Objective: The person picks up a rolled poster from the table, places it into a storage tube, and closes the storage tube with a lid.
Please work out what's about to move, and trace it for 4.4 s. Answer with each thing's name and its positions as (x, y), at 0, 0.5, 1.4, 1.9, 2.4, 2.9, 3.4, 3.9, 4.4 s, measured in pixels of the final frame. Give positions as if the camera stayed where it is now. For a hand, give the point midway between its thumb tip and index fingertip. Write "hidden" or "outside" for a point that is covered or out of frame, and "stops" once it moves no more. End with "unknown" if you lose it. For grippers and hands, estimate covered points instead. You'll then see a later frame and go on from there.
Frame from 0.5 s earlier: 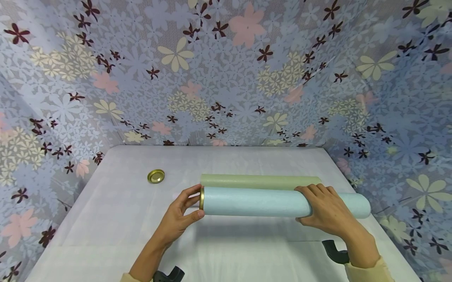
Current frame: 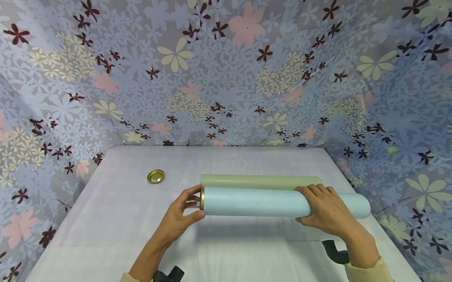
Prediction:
light blue storage tube: (286, 203) (286, 203) (286, 204) (286, 204) (283, 204) (283, 204) (283, 206) (283, 212) (279, 223)
left hand: (210, 198) (206, 198) (208, 200) (210, 200) (206, 200) (200, 194) (220, 201) (226, 211) (225, 220)

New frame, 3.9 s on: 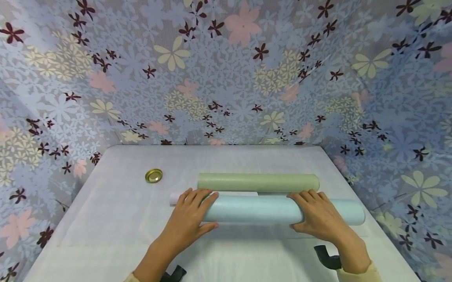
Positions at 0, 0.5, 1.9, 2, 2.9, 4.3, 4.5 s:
light blue storage tube: (280, 210) (276, 221) (268, 230) stops
left hand: (224, 209) (223, 218) (219, 227) (219, 227) (213, 207) (195, 192) (199, 194)
right hand: (294, 210) (290, 220) (282, 229) (282, 227) (286, 209) (282, 180) (280, 181)

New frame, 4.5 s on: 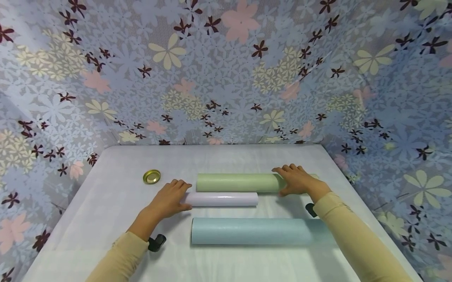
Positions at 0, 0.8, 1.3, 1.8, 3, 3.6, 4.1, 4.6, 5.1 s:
light green storage tube: (258, 183) (258, 183) (258, 183) (258, 183) (258, 177) (270, 171) (280, 167) (291, 165) (298, 165)
rolled white poster: (214, 200) (214, 200) (214, 200) (214, 200) (210, 194) (205, 187) (194, 184) (184, 181) (175, 179)
left hand: (198, 196) (203, 200) (203, 201) (202, 201) (196, 197) (190, 190) (178, 186) (166, 184) (158, 182)
right hand: (280, 181) (279, 184) (278, 185) (278, 184) (281, 178) (290, 172) (301, 170) (312, 169) (319, 169)

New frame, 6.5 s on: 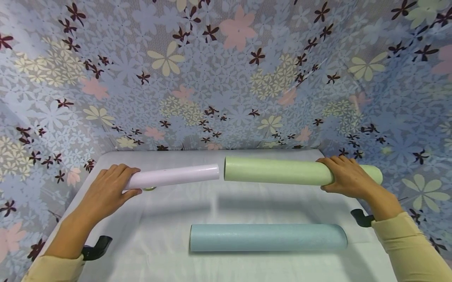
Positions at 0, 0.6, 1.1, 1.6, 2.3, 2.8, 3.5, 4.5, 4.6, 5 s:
light green storage tube: (302, 172) (301, 174) (299, 174) (294, 174) (286, 174) (281, 174) (272, 174) stops
rolled white poster: (165, 177) (170, 175) (175, 175) (185, 176) (197, 175) (195, 175) (191, 175) stops
left hand: (147, 182) (152, 181) (156, 180) (166, 180) (179, 177) (188, 176) (197, 177) stops
right hand: (323, 175) (323, 176) (321, 176) (316, 176) (308, 174) (303, 174) (296, 174) stops

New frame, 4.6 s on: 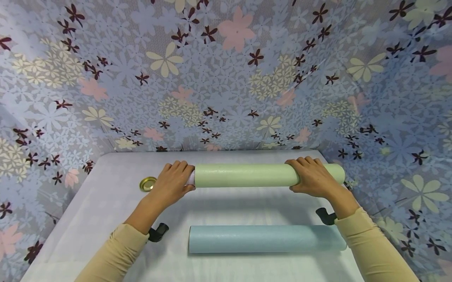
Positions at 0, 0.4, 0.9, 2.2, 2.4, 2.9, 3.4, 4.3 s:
rolled white poster: (191, 177) (190, 177) (185, 176) (184, 180) (184, 180) (183, 181) (183, 181) (189, 180)
left hand: (200, 179) (199, 178) (186, 175) (173, 177) (174, 178) (174, 179) (175, 179) (191, 177)

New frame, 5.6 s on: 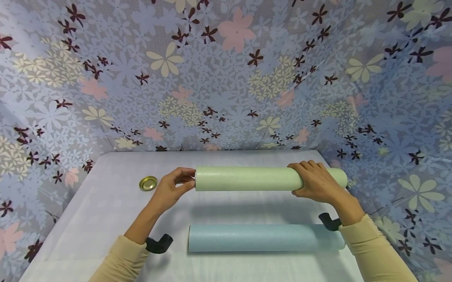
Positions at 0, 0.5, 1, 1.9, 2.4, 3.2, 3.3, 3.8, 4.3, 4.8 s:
gold metal lid: (148, 183) (148, 183) (148, 183) (148, 183) (149, 181) (150, 181) (150, 181) (150, 182) (147, 179) (146, 174)
left hand: (203, 177) (206, 179) (197, 175) (161, 174) (157, 178) (158, 181) (158, 181) (158, 181) (157, 177) (158, 171)

